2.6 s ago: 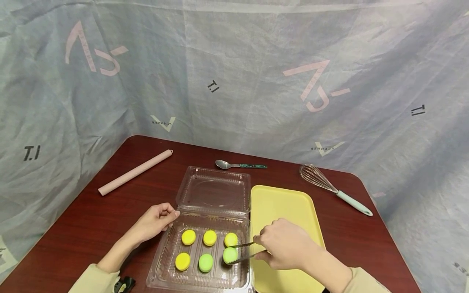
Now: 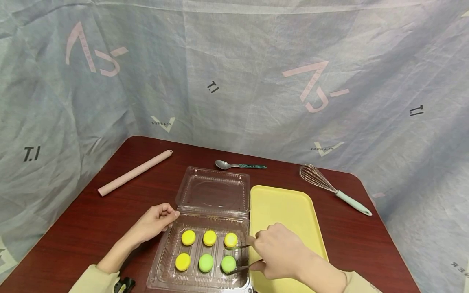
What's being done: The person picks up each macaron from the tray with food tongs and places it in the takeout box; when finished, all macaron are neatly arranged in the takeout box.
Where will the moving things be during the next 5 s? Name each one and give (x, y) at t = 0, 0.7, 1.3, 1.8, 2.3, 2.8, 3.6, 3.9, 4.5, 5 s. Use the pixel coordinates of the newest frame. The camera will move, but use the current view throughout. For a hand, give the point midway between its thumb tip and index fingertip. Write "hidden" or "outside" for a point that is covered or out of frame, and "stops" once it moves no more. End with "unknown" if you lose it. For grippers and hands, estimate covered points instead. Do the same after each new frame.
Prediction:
metal food tongs: (254, 254) (263, 245) (284, 225) (307, 213) (326, 211) (337, 212) (341, 229) (340, 229) (341, 230) (343, 233)
right hand: (253, 256) (265, 249) (284, 229) (306, 214) (322, 210) (338, 211) (339, 224) (336, 229) (339, 227) (328, 214)

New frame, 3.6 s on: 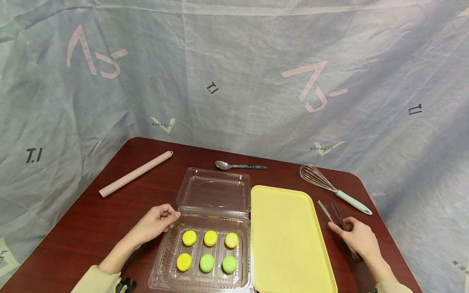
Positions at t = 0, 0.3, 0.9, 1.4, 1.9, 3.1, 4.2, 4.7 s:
left hand: (180, 218) (180, 218) (181, 217) (179, 211) (176, 192) (189, 177) (188, 168) (185, 158)
right hand: (340, 224) (336, 228) (339, 226) (329, 213) (298, 194) (250, 180) (253, 171) (257, 161)

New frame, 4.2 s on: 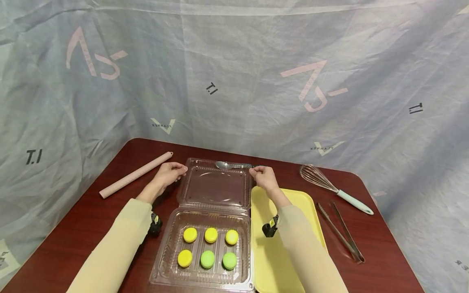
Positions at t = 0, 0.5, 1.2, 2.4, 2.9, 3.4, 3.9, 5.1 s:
clear plastic hinged takeout box: (210, 227) (209, 224) (210, 226) (207, 240) stops
left hand: (189, 169) (185, 159) (173, 176) (160, 251) (161, 255) (162, 257) (164, 266) (161, 267)
right hand: (253, 171) (257, 161) (266, 185) (264, 260) (261, 266) (259, 270) (261, 278) (257, 270)

